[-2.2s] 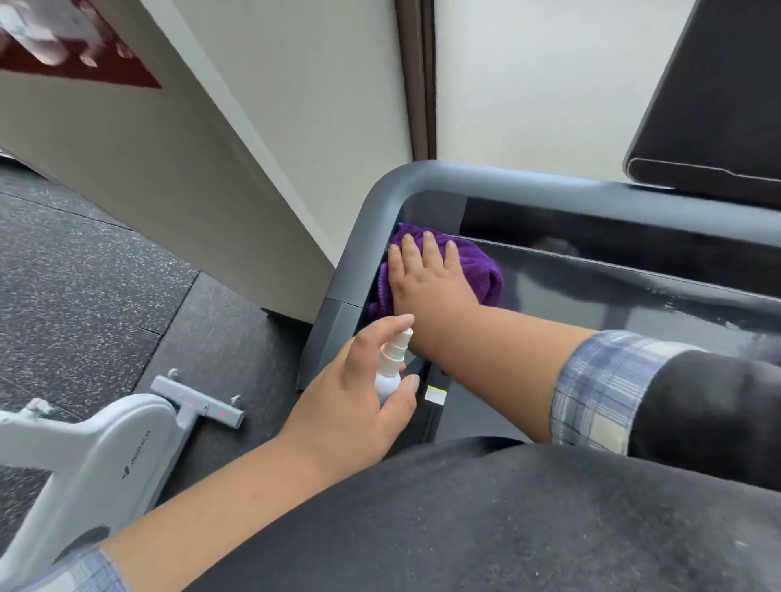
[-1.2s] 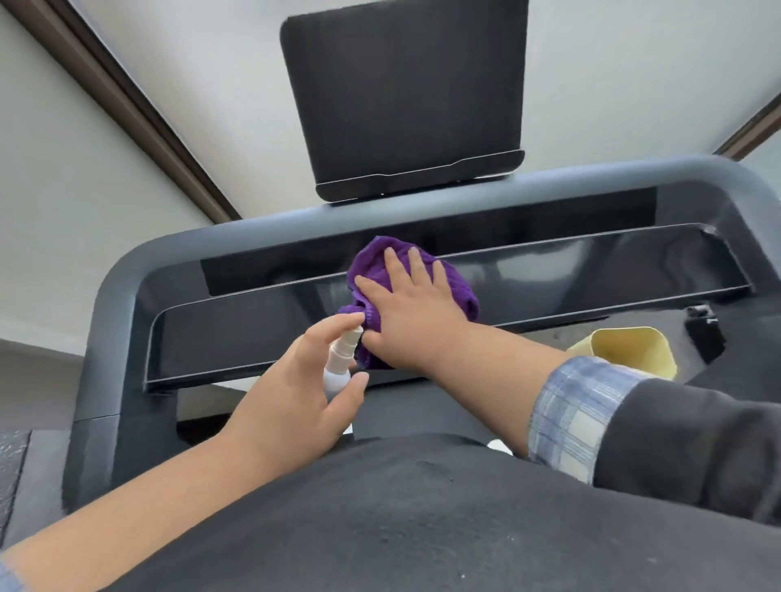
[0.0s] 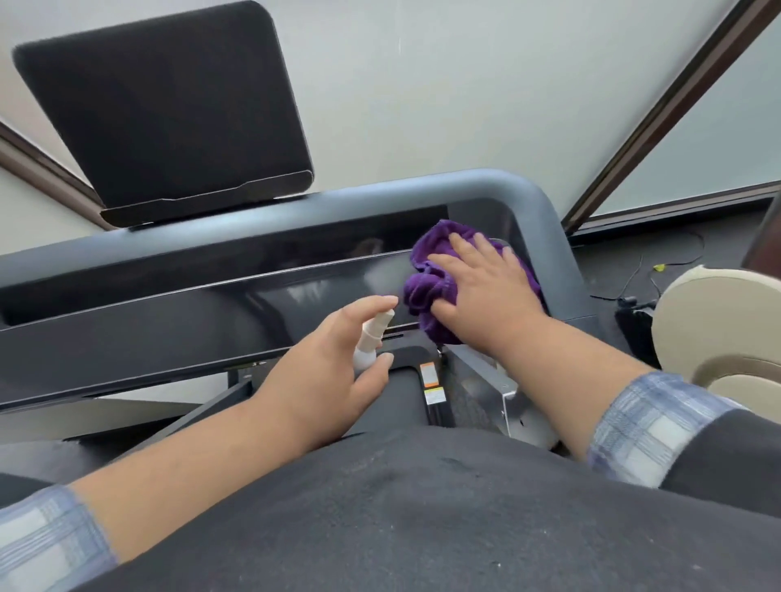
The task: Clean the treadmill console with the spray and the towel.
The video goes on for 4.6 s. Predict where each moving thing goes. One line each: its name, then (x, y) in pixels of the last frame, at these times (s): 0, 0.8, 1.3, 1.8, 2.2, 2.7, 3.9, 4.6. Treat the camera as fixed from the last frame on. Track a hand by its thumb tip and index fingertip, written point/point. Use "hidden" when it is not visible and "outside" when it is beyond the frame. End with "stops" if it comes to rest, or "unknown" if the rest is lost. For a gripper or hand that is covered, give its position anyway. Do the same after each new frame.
purple towel: (464, 278) (462, 275) (340, 296) (184, 327) (38, 350) (34, 348) outside outside
small white spray bottle: (369, 345) (348, 346) (219, 390) (12, 446) outside outside outside outside
left hand: (391, 358)/(396, 301) (374, 360)/(378, 303) (256, 395)/(228, 336) (68, 442)/(5, 394) outside outside outside outside
right hand: (433, 300)/(430, 252) (443, 299)/(423, 268) (309, 340)/(293, 282) (144, 385)/(138, 316) outside (29, 410)/(9, 334) outside outside

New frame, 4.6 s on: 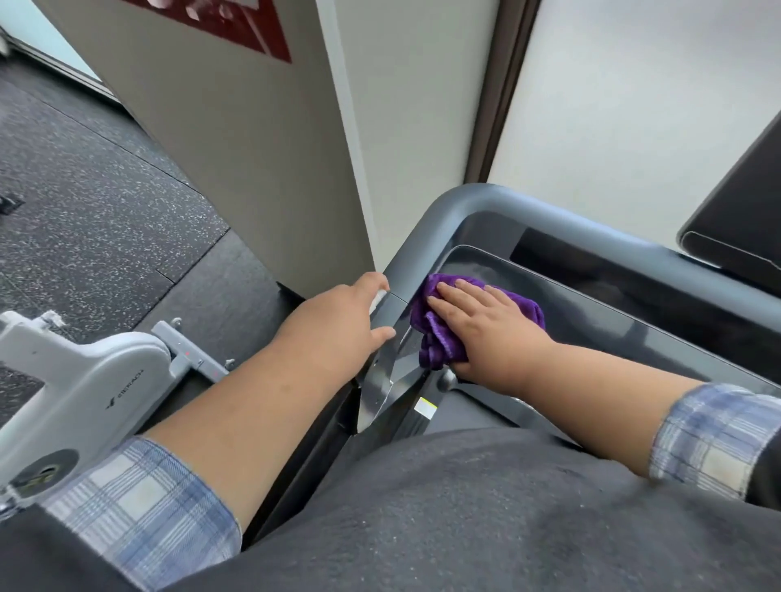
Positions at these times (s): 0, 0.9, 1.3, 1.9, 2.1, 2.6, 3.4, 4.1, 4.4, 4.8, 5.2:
purple towel: (470, 317) (471, 319) (471, 320) (509, 194) (492, 208) (377, 311) (386, 294) (447, 224) (480, 211) (513, 218) (505, 215)
small white spray bottle: (376, 303) (465, 202) (491, 181) (421, 323) (407, 355) (430, 373) (433, 397) (437, 399) (470, 388) (440, 382) (463, 365)
left hand: (394, 322)/(381, 282) (476, 228)/(473, 180) (504, 207)/(499, 163) (452, 337)/(434, 272) (436, 367)/(416, 305) (461, 383)/(440, 318) (463, 407)/(445, 339) (473, 414)/(465, 344) (505, 408)/(503, 335) (473, 399)/(466, 333) (494, 386)/(488, 318)
right hand: (444, 361)/(430, 293) (448, 360)/(428, 293) (452, 362)/(428, 292) (486, 233)/(504, 161) (466, 245)/(463, 179) (369, 347)/(331, 326) (404, 332)/(360, 294) (441, 265)/(412, 214) (480, 244)/(458, 190) (502, 223)/(501, 180) (492, 230)/(483, 173)

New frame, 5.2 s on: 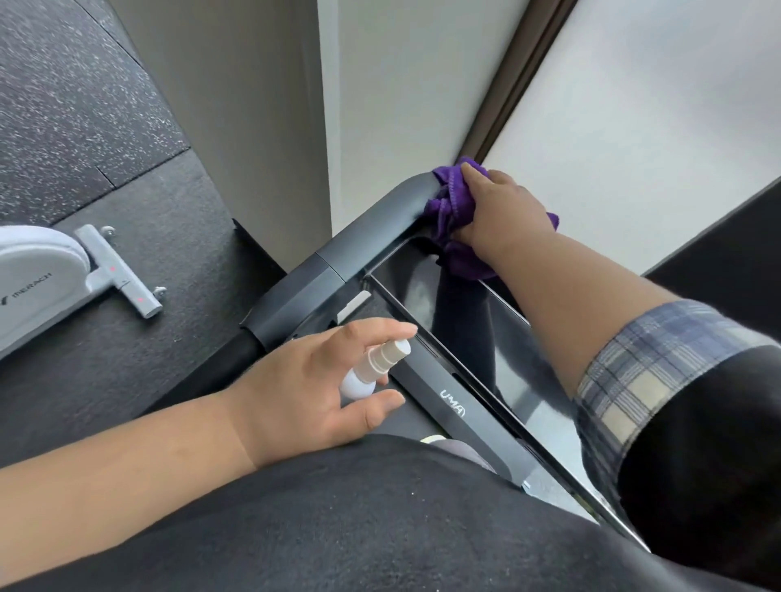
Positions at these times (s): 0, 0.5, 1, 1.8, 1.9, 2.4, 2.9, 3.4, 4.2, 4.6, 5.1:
purple towel: (473, 217) (425, 206) (367, 233) (532, 254) (520, 282) (609, 442) (622, 488) (630, 479) (619, 484) outside outside
small white spray bottle: (371, 370) (350, 362) (342, 353) (424, 359) (438, 343) (594, 346) (716, 399) (629, 331) hidden hidden (731, 525)
left hand: (398, 400)/(413, 325) (376, 385)/(387, 314) (368, 376)/(384, 305) (439, 393)/(480, 329) (450, 372)/(488, 319) (611, 367)/(648, 324) (719, 419)/(746, 384) (639, 351)/(651, 309) outside outside (728, 541)/outside
right hand: (456, 229)/(464, 166) (415, 240)/(389, 175) (373, 278)/(333, 221) (528, 269)/(534, 220) (516, 304)/(534, 250) (589, 455)/(636, 413) (567, 503)/(628, 424) (576, 515)/(630, 429) (595, 514)/(588, 483) outside/(773, 543) (759, 532)/outside

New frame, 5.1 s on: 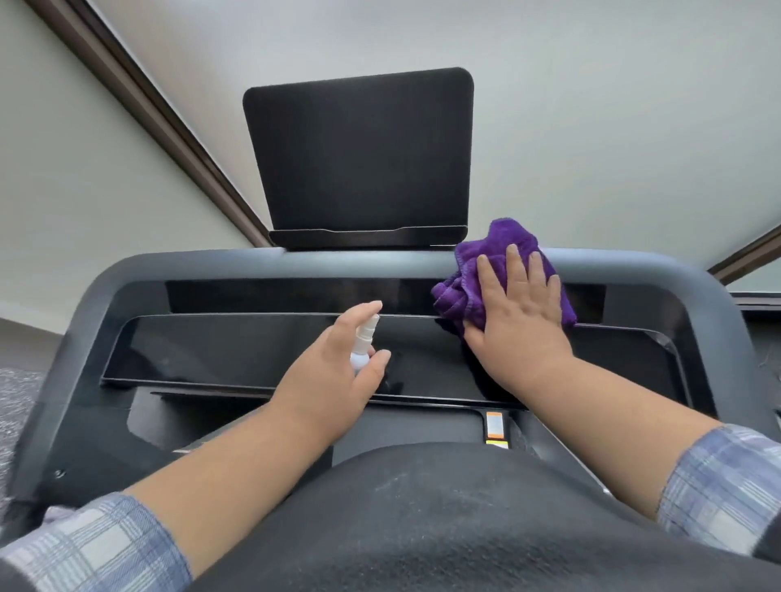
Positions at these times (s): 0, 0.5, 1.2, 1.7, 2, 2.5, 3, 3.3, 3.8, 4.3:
purple towel: (503, 281) (429, 282) (302, 282) (147, 280) (189, 274) (172, 345) (190, 354) (154, 291) (277, 285) (418, 338)
small white spray bottle: (361, 345) (319, 374) (186, 366) (102, 380) (90, 383) outside (19, 341) (39, 331) (131, 304) (285, 282)
left hand: (384, 354)/(379, 305) (340, 381)/(337, 332) (207, 374)/(201, 328) (120, 385)/(120, 338) (107, 386)/(103, 341) (20, 342)/outside (60, 341)/(21, 301) (67, 329)/(46, 289) (158, 310)/(140, 262) (299, 298)/(313, 253)
right hand: (462, 317)/(483, 253) (393, 316)/(410, 253) (276, 326)/(279, 267) (136, 319)/(118, 267) (176, 316)/(162, 265) (151, 399)/(165, 358) (177, 402)/(142, 368) (149, 335)/(122, 291) (281, 305)/(266, 259) (403, 352)/(424, 305)

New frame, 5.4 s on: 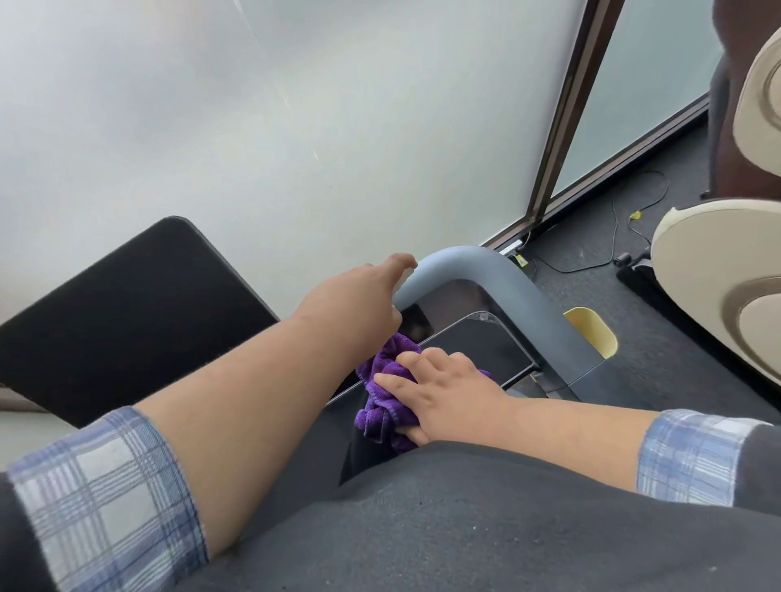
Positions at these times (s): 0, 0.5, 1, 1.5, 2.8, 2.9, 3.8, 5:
purple towel: (398, 391) (393, 395) (397, 410) (523, 335) (490, 293) (507, 317) (374, 314) (328, 345)
small white spray bottle: (400, 283) (432, 280) (466, 277) (401, 305) (415, 336) (409, 334) (321, 334) (186, 473)
left hand: (384, 298)/(409, 258) (426, 277)/(456, 239) (465, 288)/(487, 244) (421, 318)/(426, 263) (443, 347)/(440, 288) (436, 344)/(434, 286) (354, 332)/(320, 282) (234, 477)/(196, 432)
right hand: (404, 440)/(389, 380) (395, 433)/(385, 382) (401, 417)/(384, 371) (513, 351)/(530, 293) (478, 302)/(500, 239) (497, 324)/(525, 255) (361, 337)/(333, 293) (305, 377)/(299, 309)

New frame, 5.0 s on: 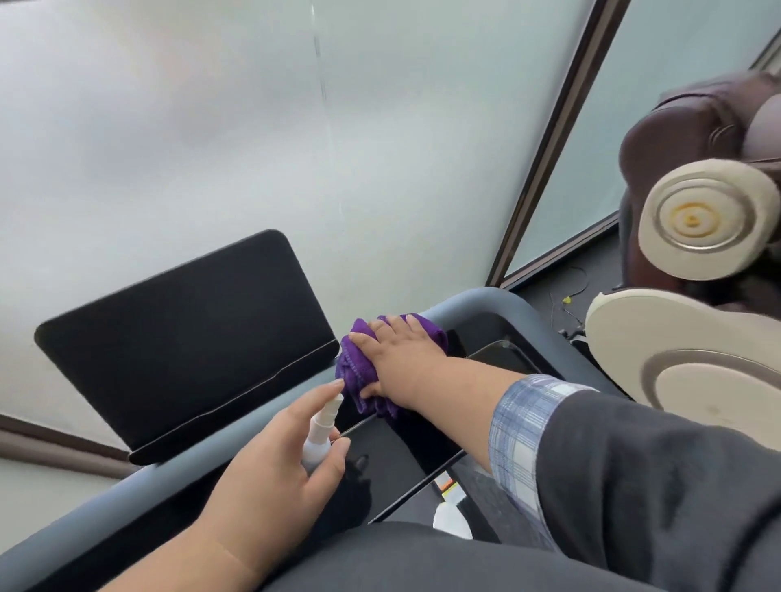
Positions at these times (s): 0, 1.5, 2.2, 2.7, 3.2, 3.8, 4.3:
purple towel: (378, 360) (541, 355) (517, 356) (456, 434) (489, 395) (257, 533) hidden
small white spray bottle: (320, 435) (510, 386) (482, 422) (466, 442) (371, 476) outside outside
left hand: (347, 449)/(348, 389) (524, 399)/(538, 346) (498, 431)/(503, 379) (487, 443)/(487, 393) (394, 474)/(383, 426) outside outside
right hand: (357, 389)/(352, 328) (536, 391)/(528, 329) (500, 386)/(486, 340) (444, 502)/(413, 444) (467, 428)/(456, 392) outside/(216, 542) unknown

